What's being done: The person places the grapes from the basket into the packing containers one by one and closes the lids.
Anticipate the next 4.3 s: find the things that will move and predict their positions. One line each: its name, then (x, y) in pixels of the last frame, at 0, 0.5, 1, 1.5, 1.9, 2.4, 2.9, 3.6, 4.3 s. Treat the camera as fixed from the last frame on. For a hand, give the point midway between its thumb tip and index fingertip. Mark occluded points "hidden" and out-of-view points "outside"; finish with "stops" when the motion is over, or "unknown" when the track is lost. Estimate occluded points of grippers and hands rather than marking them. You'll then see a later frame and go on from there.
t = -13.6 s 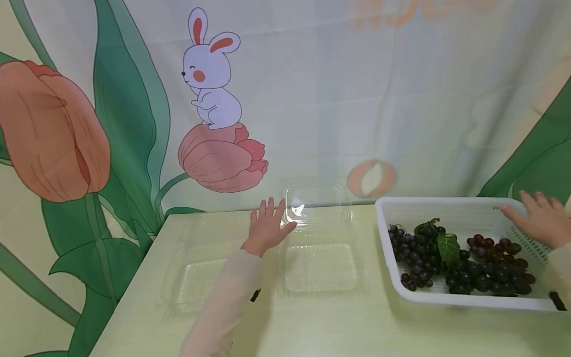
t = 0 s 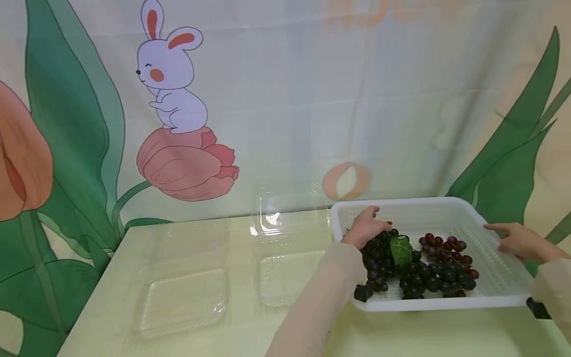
left hand: (369, 212) (370, 215) (372, 219) (374, 224) (374, 226) (380, 233) (386, 235) stops

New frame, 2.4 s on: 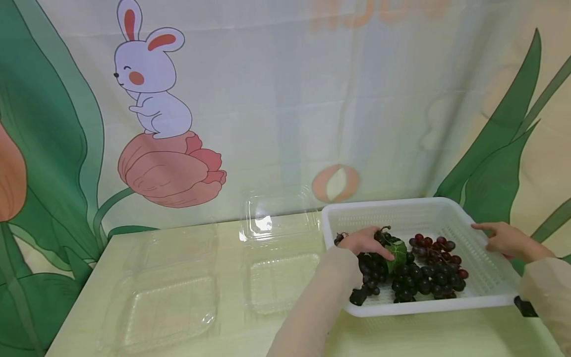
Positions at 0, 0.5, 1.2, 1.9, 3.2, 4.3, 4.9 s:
dark grape bunch with green leaf: (390, 253) (392, 253) (392, 252) (394, 252) (396, 252) (399, 247) (398, 244)

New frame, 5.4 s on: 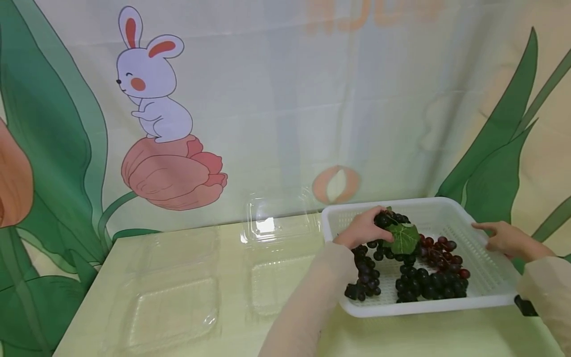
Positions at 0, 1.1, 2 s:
dark grape bunch with green leaf: (396, 236) (386, 225) (366, 217)
left hand: (375, 219) (363, 208) (342, 202)

